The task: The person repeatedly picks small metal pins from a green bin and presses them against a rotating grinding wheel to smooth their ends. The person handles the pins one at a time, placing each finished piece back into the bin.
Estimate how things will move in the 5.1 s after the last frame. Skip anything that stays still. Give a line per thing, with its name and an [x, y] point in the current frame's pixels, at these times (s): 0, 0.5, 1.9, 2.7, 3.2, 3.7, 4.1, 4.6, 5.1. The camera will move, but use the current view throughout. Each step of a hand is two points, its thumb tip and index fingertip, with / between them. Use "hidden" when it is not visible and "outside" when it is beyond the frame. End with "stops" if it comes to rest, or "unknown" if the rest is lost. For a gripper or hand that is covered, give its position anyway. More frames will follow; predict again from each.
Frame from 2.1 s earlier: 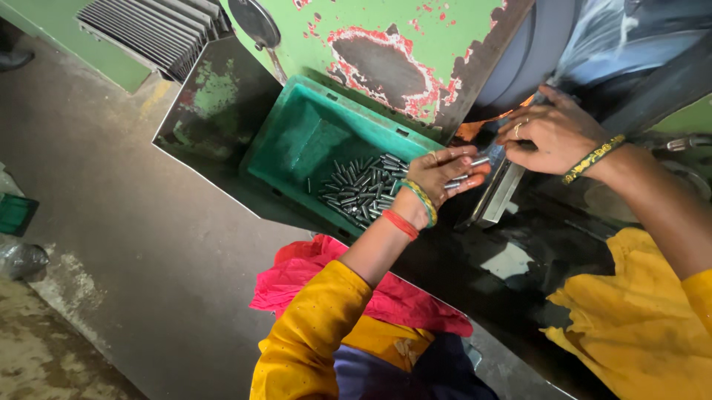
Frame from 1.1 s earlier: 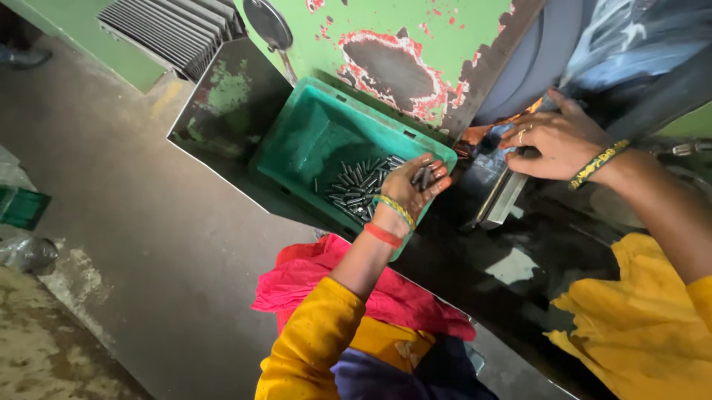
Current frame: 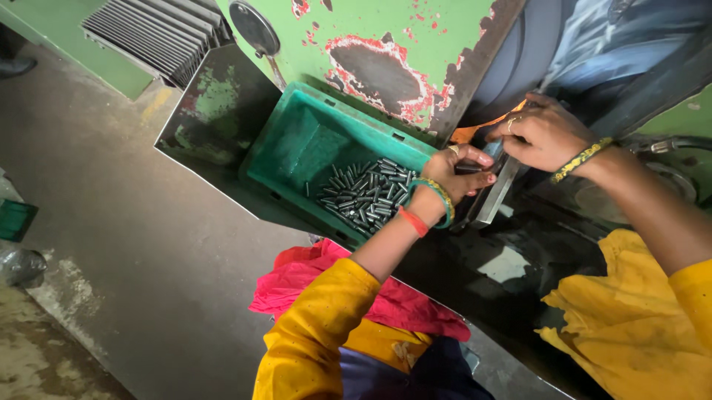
handful of small metal pins: hidden hidden hidden [384, 168] [374, 180] [405, 178] [402, 182] [460, 177] [404, 168]
left hand: [492, 178]/[487, 165] [462, 179]/[466, 164] [413, 191]/[377, 158] [384, 181]/[384, 169] [367, 163]/[382, 163] [402, 164]/[414, 172] [399, 173]/[412, 170] [489, 180]/[487, 177] [406, 149]/[413, 153]
right hand: [507, 143]/[492, 137] [494, 182]/[489, 143] [499, 178]/[495, 162] [500, 174]/[497, 161] [509, 172]/[503, 156] [502, 167]/[498, 153] [503, 167]/[501, 155] [505, 160]/[500, 150] [502, 176]/[497, 156]

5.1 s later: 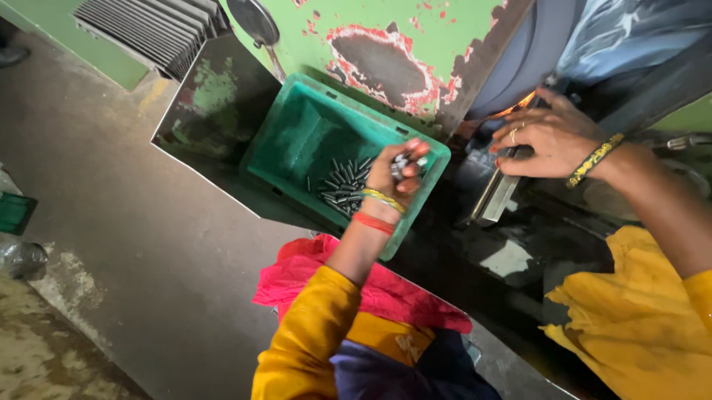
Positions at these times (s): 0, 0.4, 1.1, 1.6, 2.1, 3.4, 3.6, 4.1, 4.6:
handful of small metal pins: [404, 166] [384, 183] [415, 170] [457, 168] [470, 162] [467, 177] [467, 172] [460, 171] [464, 176]
left hand: [406, 147]/[413, 150] [382, 167]/[389, 159] [426, 174]/[428, 153] [471, 179]/[475, 158] [500, 173]/[497, 163] [485, 183]/[486, 173] [492, 180]/[490, 175] [466, 185]/[471, 155] [475, 185]/[481, 162]
right hand: [503, 174]/[499, 154] [505, 167]/[499, 149] [506, 163]/[502, 150] [510, 158]/[504, 147] [511, 152]/[510, 145] [512, 156]/[508, 146] [508, 153]/[500, 143] [502, 167]/[497, 149] [503, 161]/[498, 149]

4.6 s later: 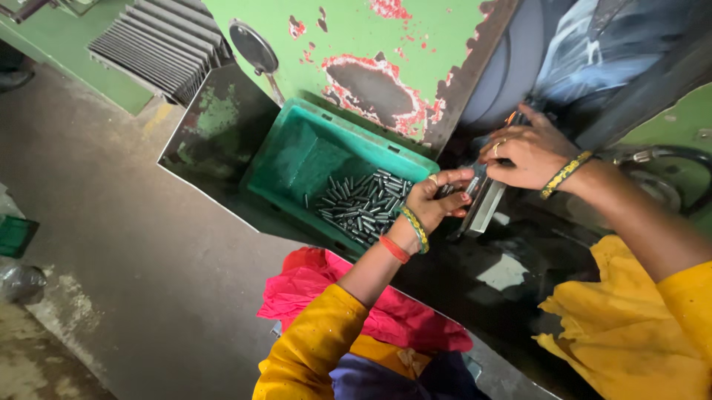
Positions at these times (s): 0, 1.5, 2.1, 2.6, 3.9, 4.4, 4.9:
left hand: [466, 196]/[471, 174] [483, 196]/[481, 185] [463, 191]/[466, 167] [477, 198]/[479, 189] [475, 197]/[475, 180] [438, 155]/[427, 164] [392, 207]/[345, 183]

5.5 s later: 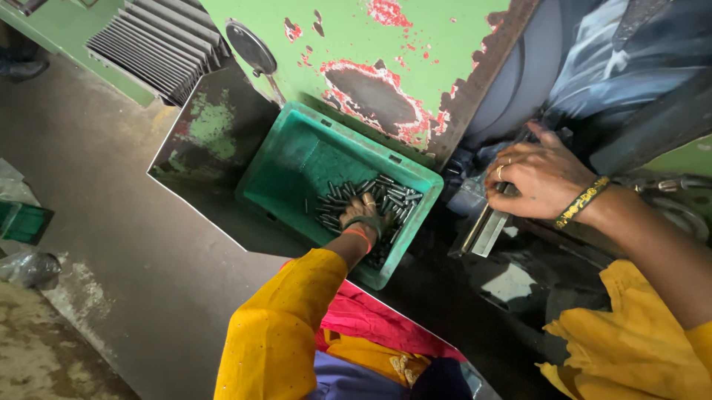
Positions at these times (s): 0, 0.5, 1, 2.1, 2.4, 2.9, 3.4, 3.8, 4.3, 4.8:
handful of small metal pins: hidden [378, 196] [380, 218] [464, 202] [388, 198] [390, 209] [415, 214] [425, 211] [454, 213] [457, 202]
left hand: [393, 215]/[364, 194] [384, 199]/[381, 195] [381, 201]/[387, 198] [467, 175]/[478, 179] [377, 178]/[395, 184] [389, 197]/[397, 184] [411, 192]/[421, 188] [423, 190]/[435, 189] [460, 200]/[468, 196] [474, 202]/[476, 193]
right hand: [493, 201]/[493, 189] [491, 199]/[491, 188] [494, 194]/[495, 184] [484, 211]/[487, 179] [488, 200]/[487, 180] [493, 196]/[489, 180] [492, 190]/[490, 179] [493, 188]/[490, 176] [491, 186]/[489, 174] [496, 176]/[481, 171]

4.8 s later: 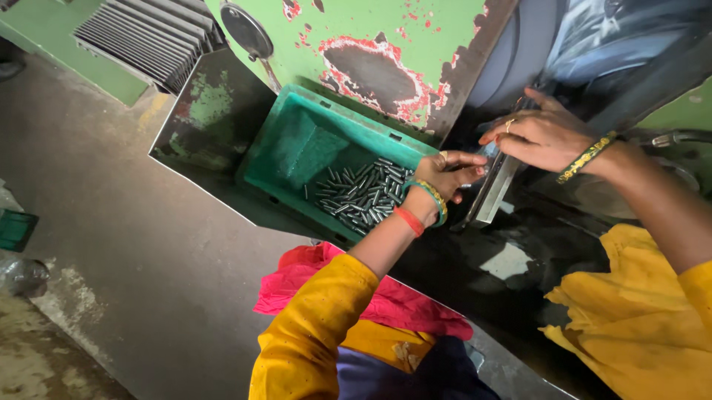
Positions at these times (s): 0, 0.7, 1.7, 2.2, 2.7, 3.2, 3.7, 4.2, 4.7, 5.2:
handful of small metal pins: [465, 172] [425, 177] [467, 168] [458, 180] [459, 181] [465, 181] [463, 184] [472, 178] [456, 193] [476, 193]
left hand: [483, 171]/[484, 163] [422, 163]/[430, 155] [491, 166]/[490, 163] [454, 166]/[469, 154] [485, 183]/[482, 172] [464, 171]/[478, 159] [478, 186]/[478, 176] [469, 178]/[488, 162] [453, 183]/[458, 171] [473, 203]/[475, 188]
right hand: [504, 144]/[488, 141] [497, 169]/[491, 156] [496, 161]/[489, 144] [499, 163]/[496, 147] [501, 155]/[495, 145] [494, 177]/[494, 155] [497, 159]/[494, 151] [495, 174]/[490, 150] [495, 165]/[493, 155] [499, 159]/[498, 153]

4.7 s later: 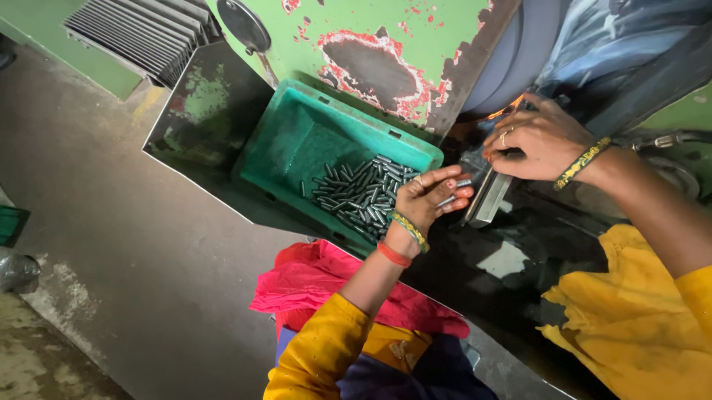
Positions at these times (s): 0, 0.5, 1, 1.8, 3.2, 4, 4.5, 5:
handful of small metal pins: [454, 192] [474, 193] [465, 173] hidden hidden hidden hidden hidden
handful of small metal pins: hidden hidden hidden hidden hidden hidden [386, 169] [355, 181]
left hand: [451, 182]/[456, 170] [470, 203]/[473, 188] [465, 182]/[474, 151] [478, 178]/[476, 160] [397, 188]/[381, 166] [385, 185]/[381, 170] [396, 158]/[396, 163] [342, 160]/[351, 164]

